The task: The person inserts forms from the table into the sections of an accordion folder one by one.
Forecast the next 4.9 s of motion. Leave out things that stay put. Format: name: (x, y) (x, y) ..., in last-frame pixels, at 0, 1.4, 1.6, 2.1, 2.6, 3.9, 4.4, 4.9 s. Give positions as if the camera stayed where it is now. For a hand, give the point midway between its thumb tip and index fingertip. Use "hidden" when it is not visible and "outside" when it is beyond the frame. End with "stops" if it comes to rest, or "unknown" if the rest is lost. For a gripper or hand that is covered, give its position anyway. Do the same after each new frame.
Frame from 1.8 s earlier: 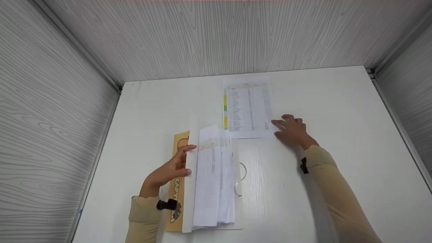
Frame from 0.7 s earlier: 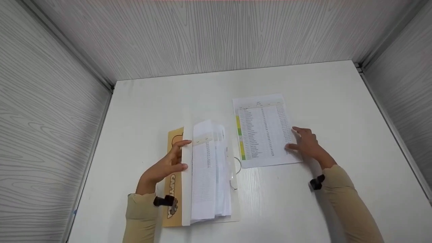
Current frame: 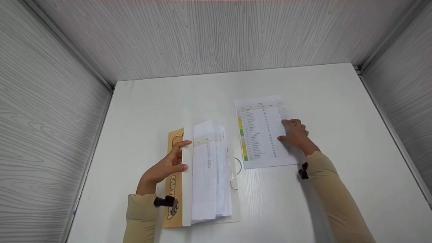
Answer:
printed form with yellow and green highlights: (267, 132) (279, 130) (273, 129) (262, 136) (260, 131) (255, 135) stops
yellow capybara accordion folder: (201, 173) (200, 173) (200, 172) (201, 172) (200, 172) (200, 171) (202, 164) (207, 167)
right hand: (277, 126) (296, 124) (292, 124) (278, 129) (276, 126) (271, 130) stops

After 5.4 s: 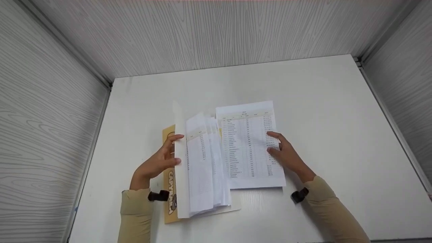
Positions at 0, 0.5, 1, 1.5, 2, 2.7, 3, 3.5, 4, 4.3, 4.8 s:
printed form with yellow and green highlights: (248, 145) (244, 155) (243, 158) (247, 157) (240, 158) (239, 155) (234, 158) (231, 159) stops
right hand: (264, 137) (258, 145) (258, 148) (262, 148) (256, 149) (253, 142) (250, 144) (246, 148) (240, 147) (233, 148) (233, 152)

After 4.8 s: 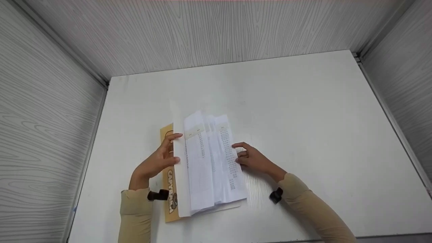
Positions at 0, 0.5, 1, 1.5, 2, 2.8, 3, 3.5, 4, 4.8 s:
left hand: (179, 144) (180, 144) (180, 144) (181, 144) (183, 144) (189, 143) (193, 143) (208, 146) (219, 146) (216, 152)

